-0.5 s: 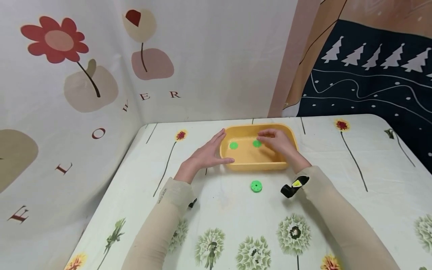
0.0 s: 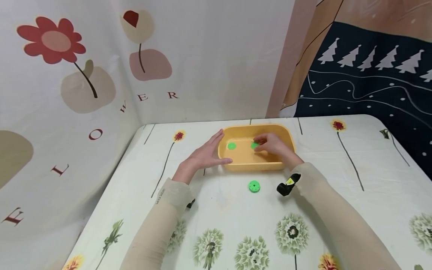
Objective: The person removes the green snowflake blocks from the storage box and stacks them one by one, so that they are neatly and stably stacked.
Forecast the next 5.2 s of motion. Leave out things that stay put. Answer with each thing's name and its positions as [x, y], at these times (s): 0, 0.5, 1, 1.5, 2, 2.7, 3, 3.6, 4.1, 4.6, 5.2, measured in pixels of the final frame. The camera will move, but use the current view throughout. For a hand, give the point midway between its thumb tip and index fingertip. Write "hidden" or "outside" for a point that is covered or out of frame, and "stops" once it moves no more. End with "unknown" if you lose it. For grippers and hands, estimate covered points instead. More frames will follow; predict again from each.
green snowflake block: [254, 146] [254, 152] [253, 157] [250, 157] [247, 156] [248, 150] [251, 155] [255, 181] [254, 182] stops
right hand: [249, 145] [245, 152] [245, 154] [244, 154] [243, 152] [246, 146] [249, 152] [254, 178] [253, 180] stops

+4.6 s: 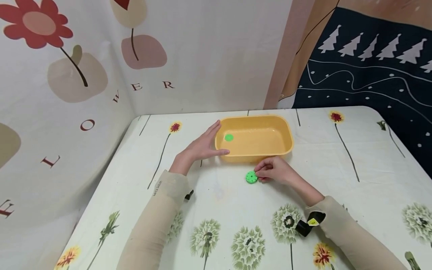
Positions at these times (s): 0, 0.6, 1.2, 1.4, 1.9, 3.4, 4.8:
green snowflake block: [229, 137] [229, 137] [229, 137] [229, 137] [229, 137] hidden [251, 175]
right hand: [251, 174] [253, 173] [245, 152] [237, 137] [231, 130] [222, 154] [248, 174]

